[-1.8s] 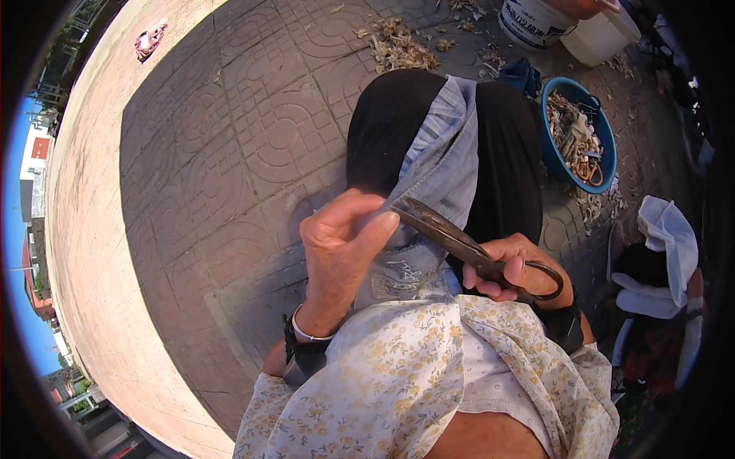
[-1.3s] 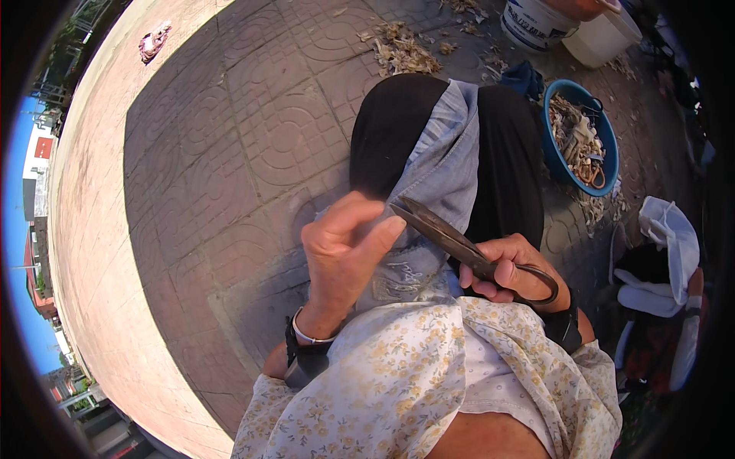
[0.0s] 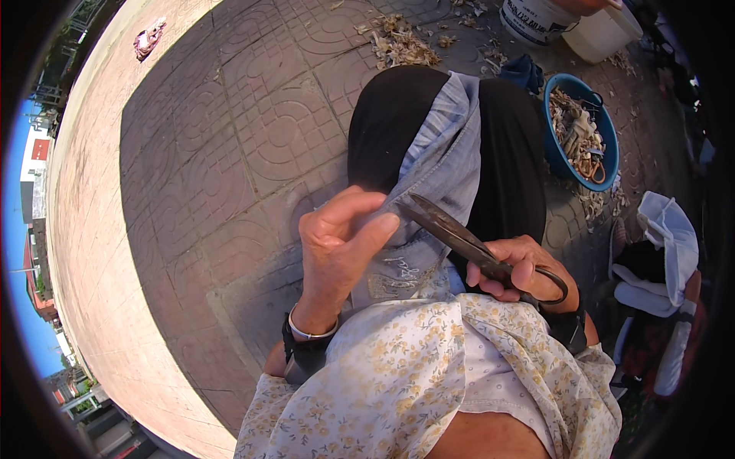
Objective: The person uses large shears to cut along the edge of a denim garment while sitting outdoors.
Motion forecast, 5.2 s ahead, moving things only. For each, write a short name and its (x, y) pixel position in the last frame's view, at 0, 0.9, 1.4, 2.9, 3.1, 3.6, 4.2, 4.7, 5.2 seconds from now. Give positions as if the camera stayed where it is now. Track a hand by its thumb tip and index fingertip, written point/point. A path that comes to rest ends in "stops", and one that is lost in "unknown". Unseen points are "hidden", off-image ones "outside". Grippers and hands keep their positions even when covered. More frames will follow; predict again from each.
large dark metal shears: (475, 252) (476, 251) (469, 248) (474, 255) (475, 255) (461, 249) (482, 255) (477, 255) (469, 250)
left hand: (392, 224)/(391, 203) (392, 223)/(393, 201) (390, 223)/(388, 204) (392, 227)/(394, 206) (392, 227)/(394, 206) (405, 237)/(404, 225) (395, 224)/(395, 210) stops
right hand: (533, 267)/(478, 286) (526, 265)/(478, 286) (516, 259)/(473, 287) (521, 275)/(478, 290) (519, 272)/(479, 289) (479, 278)/(466, 282) (536, 273)/(480, 287) (530, 270)/(481, 291) (497, 276)/(471, 283)

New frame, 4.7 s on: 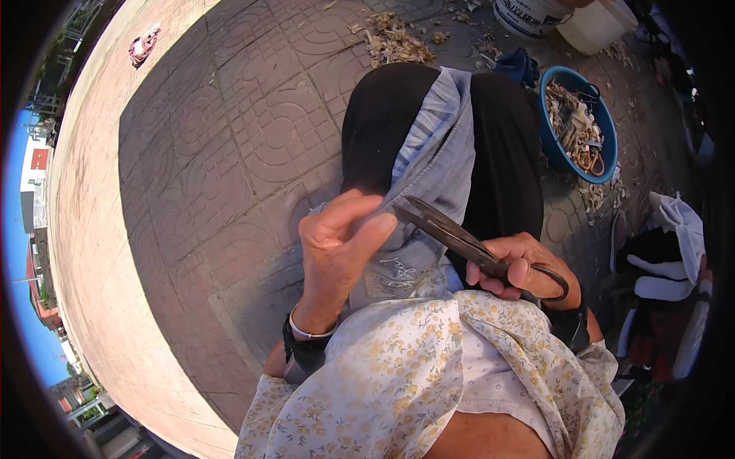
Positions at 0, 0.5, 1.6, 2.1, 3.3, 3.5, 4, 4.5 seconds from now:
large dark metal shears: (473, 251) (465, 246) (482, 253) (479, 253) (435, 213) (435, 207) (408, 175) (407, 176)
light blue denim garment: (430, 188) (427, 187) (430, 187) (430, 188) (417, 184) (412, 166) (395, 135) (406, 134)
left hand: (390, 222)/(389, 206) (388, 219)/(389, 209) (394, 227)/(397, 208) (391, 226)/(397, 209) (395, 244)/(390, 232) (367, 211)/(360, 195) (304, 148)/(297, 142) (324, 151)/(307, 136)
right hand: (527, 266)/(479, 287) (494, 272)/(469, 280) (536, 268)/(482, 286) (528, 269)/(482, 287) (442, 231)/(437, 256) (444, 225)/(432, 243) (402, 170)/(404, 206) (398, 178)/(408, 200)

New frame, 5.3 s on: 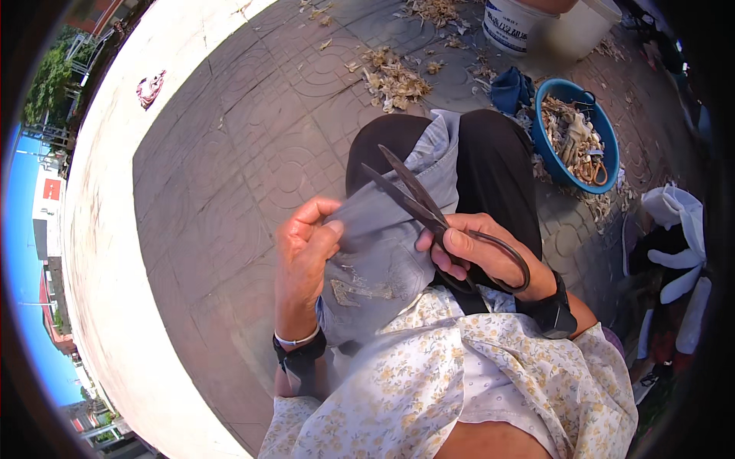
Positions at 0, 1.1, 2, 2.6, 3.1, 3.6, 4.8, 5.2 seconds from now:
large dark metal shears: (436, 223) (437, 253) (430, 261) (424, 262) (421, 260) (421, 262) (445, 262) (444, 259)
light blue denim garment: (390, 229) (389, 234) (390, 204) (388, 201) (390, 201) (389, 203) (398, 235) (392, 238)
left hand: (338, 224)/(348, 214) (350, 209)/(357, 203) (318, 224)/(315, 204) (319, 225)/(316, 205) (321, 228)/(317, 209) (323, 229)/(321, 216) (345, 219)/(351, 212) (348, 216)/(356, 207)
right hand: (451, 239)/(428, 254) (464, 276)/(432, 279) (444, 274)/(427, 294) (433, 273)/(427, 287) (426, 271)/(419, 289) (428, 275)/(419, 291) (466, 281)/(434, 282) (474, 276)/(442, 286)

